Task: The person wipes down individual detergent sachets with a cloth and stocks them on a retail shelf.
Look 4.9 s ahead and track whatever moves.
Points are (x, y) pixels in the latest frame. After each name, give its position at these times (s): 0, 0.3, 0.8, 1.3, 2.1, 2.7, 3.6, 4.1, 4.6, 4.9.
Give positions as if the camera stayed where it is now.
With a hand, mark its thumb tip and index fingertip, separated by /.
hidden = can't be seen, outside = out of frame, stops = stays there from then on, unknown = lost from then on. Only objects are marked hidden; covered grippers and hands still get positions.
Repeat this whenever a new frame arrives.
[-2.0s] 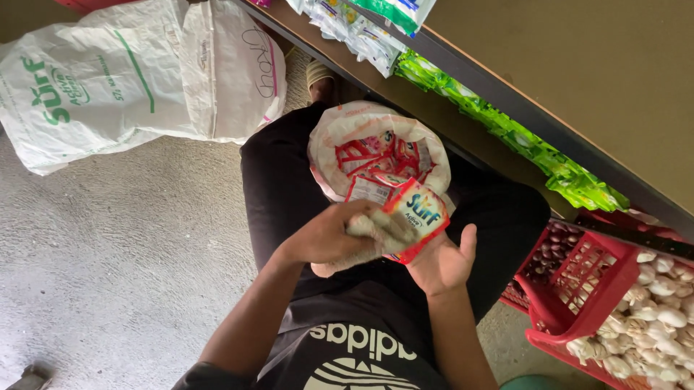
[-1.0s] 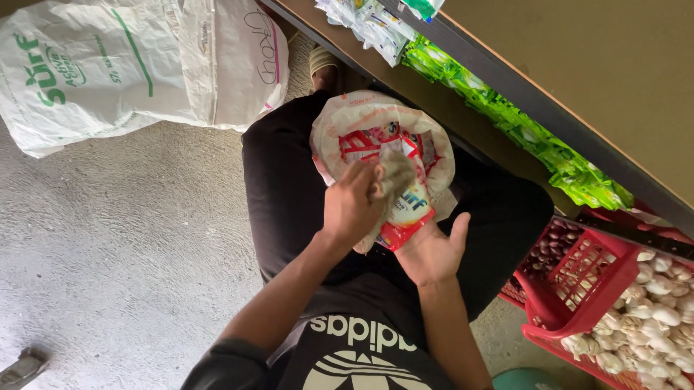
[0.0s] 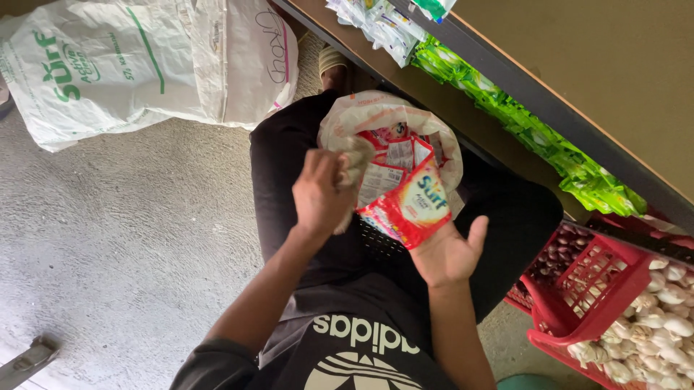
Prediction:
beige wiping cloth: (351, 168) (397, 196) (357, 191) (412, 240) (421, 236) (431, 214) (420, 204) (419, 223) (426, 238) (400, 248)
strip of red Surf detergent sachets: (412, 204) (422, 194) (427, 197) (436, 186) (413, 176) (418, 170) (407, 171) (442, 189) (442, 190) (451, 206)
left hand: (354, 177)/(344, 159) (383, 207)/(384, 189) (363, 186)/(363, 169) (396, 251)/(413, 223) (419, 236)/(427, 208) (419, 235)/(428, 203) (428, 203)/(430, 178) (408, 224)/(410, 204) (412, 259)/(427, 235) (397, 264)/(411, 229)
right hand: (489, 215)/(428, 183) (489, 212)/(431, 182) (498, 213)/(440, 182) (509, 194)/(450, 170) (486, 249)/(424, 204) (492, 233)/(430, 213) (478, 231)/(419, 195) (513, 221)/(454, 182) (513, 226)/(454, 192) (536, 240)/(467, 184)

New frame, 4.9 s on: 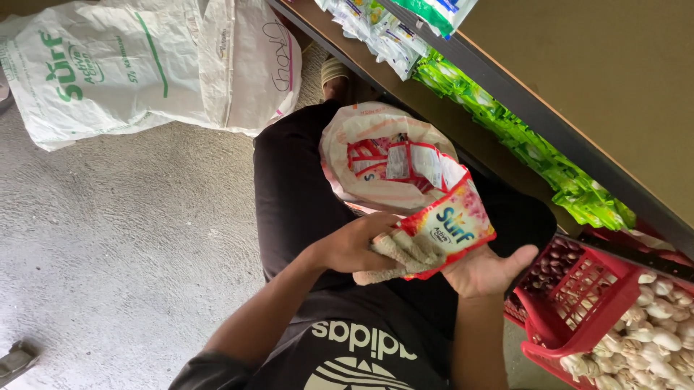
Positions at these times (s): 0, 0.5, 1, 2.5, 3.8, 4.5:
beige wiping cloth: (397, 256) (402, 249) (384, 185) (401, 242) (366, 229) (387, 232)
strip of red Surf detergent sachets: (447, 214) (409, 201) (393, 225) (420, 218) stops
left hand: (393, 271)/(408, 237) (390, 269)/(411, 224) (390, 213)/(390, 187) (391, 258)/(403, 231) (372, 211)/(378, 198) (387, 200)/(400, 199)
right hand: (530, 250)/(463, 194) (468, 269)/(404, 218) (465, 242)/(403, 212) (481, 232)/(417, 213) (553, 263)/(493, 197) (407, 285)/(411, 227)

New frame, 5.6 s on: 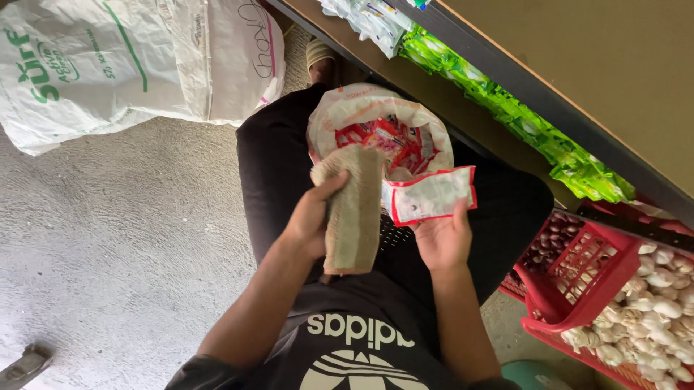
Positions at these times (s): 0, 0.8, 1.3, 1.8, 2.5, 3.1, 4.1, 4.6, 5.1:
beige wiping cloth: (352, 211) (425, 197) (428, 217) (437, 194) (445, 210) (400, 188) (391, 238) (481, 288) (337, 187)
strip of red Surf detergent sachets: (429, 196) (421, 219) (400, 182) (423, 221) (417, 179) (433, 199) (470, 237) (438, 217) (382, 208)
left hand: (344, 175)/(364, 179) (407, 208)/(413, 181) (420, 221)/(431, 201) (423, 210)/(439, 183) (427, 222)/(439, 193) (390, 199)/(389, 175) (386, 258)/(414, 208) (448, 304)/(451, 267) (362, 165)/(363, 148)
right hand: (464, 200)/(438, 179) (457, 215)/(418, 187) (457, 213)/(419, 188) (474, 234)/(432, 187) (465, 208)/(436, 182) (469, 209)/(442, 182) (546, 225)/(505, 195) (495, 267)/(488, 229) (453, 214)/(398, 197)

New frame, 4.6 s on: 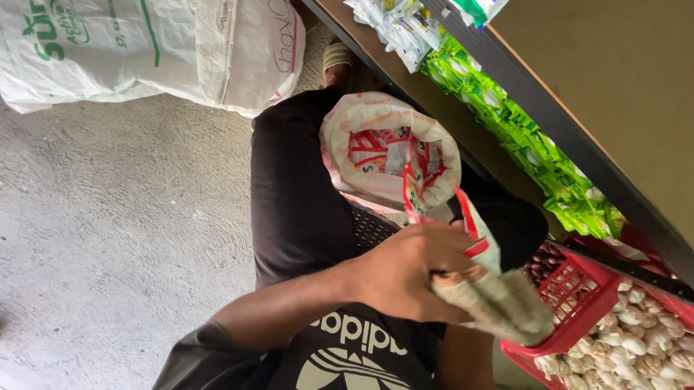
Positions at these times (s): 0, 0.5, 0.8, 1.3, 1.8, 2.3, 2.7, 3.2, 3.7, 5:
beige wiping cloth: (497, 303) (360, 190) (354, 198) (393, 204) (404, 207) (397, 257) (402, 204) (364, 243) (395, 277) (387, 248)
strip of red Surf detergent sachets: (466, 227) (399, 217) (391, 209) (389, 184) (389, 233) (397, 205) (392, 228) (416, 222) (506, 244) (419, 192)
left hand: (462, 317)/(467, 280) (388, 172)/(388, 156) (373, 176)/(372, 161) (397, 224)/(405, 207) (402, 212)/(417, 191) (386, 260)/(408, 252) (396, 213)/(413, 192) (341, 258)/(368, 241) (368, 279)/(392, 270) (384, 250)/(392, 236)
right hand: (497, 290)/(495, 251) (463, 232)/(409, 210) (432, 229)/(390, 214) (447, 227)/(392, 212) (454, 229)/(398, 211) (467, 229)/(410, 207) (462, 235)/(412, 215) (500, 252)/(446, 209) (661, 345)/(587, 234) (459, 213)/(416, 198)

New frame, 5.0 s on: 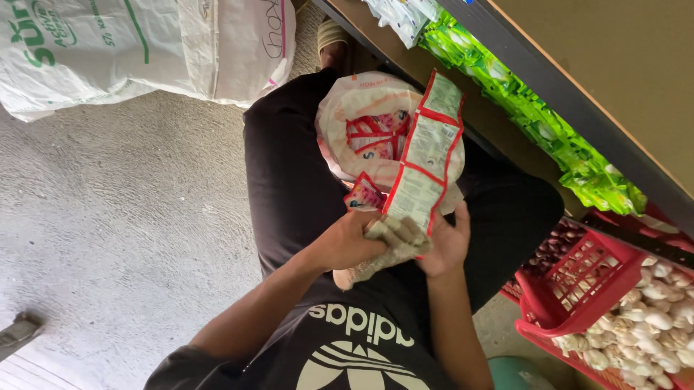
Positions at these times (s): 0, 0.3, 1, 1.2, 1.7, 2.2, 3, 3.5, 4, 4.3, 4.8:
beige wiping cloth: (386, 245) (377, 179) (407, 230) (411, 186) (403, 196) (372, 171) (403, 223) (358, 235) (384, 236) (370, 225) (385, 204)
strip of red Surf detergent sachets: (419, 184) (411, 195) (407, 180) (407, 180) (410, 184) (403, 186) (404, 173) (415, 183) (420, 181) (404, 173) (401, 176)
left hand: (383, 247)/(391, 232) (376, 203)/(382, 180) (399, 237)/(413, 223) (405, 192)/(420, 174) (399, 204)/(417, 182) (376, 177)/(387, 162) (401, 231)/(413, 215) (353, 249)/(375, 225) (369, 248)/(382, 221) (364, 233)/(383, 207) (377, 216)/(396, 192)
right hand: (461, 205)/(416, 190) (463, 207)/(416, 189) (461, 211)/(406, 195) (458, 211)/(406, 191) (463, 212)/(412, 193) (463, 213)/(411, 195) (456, 216)/(406, 200) (488, 208)/(429, 179) (488, 200)/(439, 175) (445, 205)/(398, 196) (455, 209)/(394, 202)

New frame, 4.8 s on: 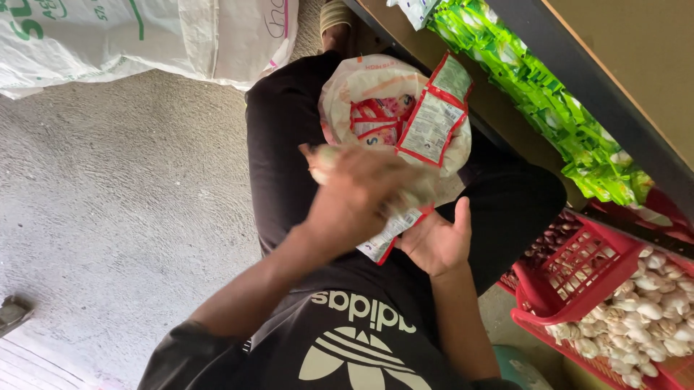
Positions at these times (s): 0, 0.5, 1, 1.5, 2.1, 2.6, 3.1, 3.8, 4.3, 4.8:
beige wiping cloth: (403, 188) (401, 192) (339, 184) (367, 245) (368, 273) (408, 173) (434, 211) (384, 202) (378, 227) (370, 212)
strip of red Surf detergent sachets: (418, 163) (418, 167) (421, 187) (416, 167) (424, 190) (414, 200) (430, 168) (426, 187) (433, 178) (407, 180)
left hand: (393, 201)/(416, 177) (392, 204)/(415, 186) (341, 175)/(349, 157) (372, 243)/(380, 233) (366, 279)/(386, 268) (407, 193)/(407, 169) (420, 224)/(438, 200) (383, 201)/(391, 180) (374, 236)/(387, 220) (382, 189)/(387, 188)
right hand: (471, 199)/(408, 189) (467, 200)/(408, 186) (491, 210)/(428, 187) (485, 185)/(450, 163) (487, 219)/(430, 196) (469, 216)/(414, 198) (480, 207)/(431, 199) (479, 204)/(428, 179) (495, 194)/(446, 168) (439, 209)/(400, 198)

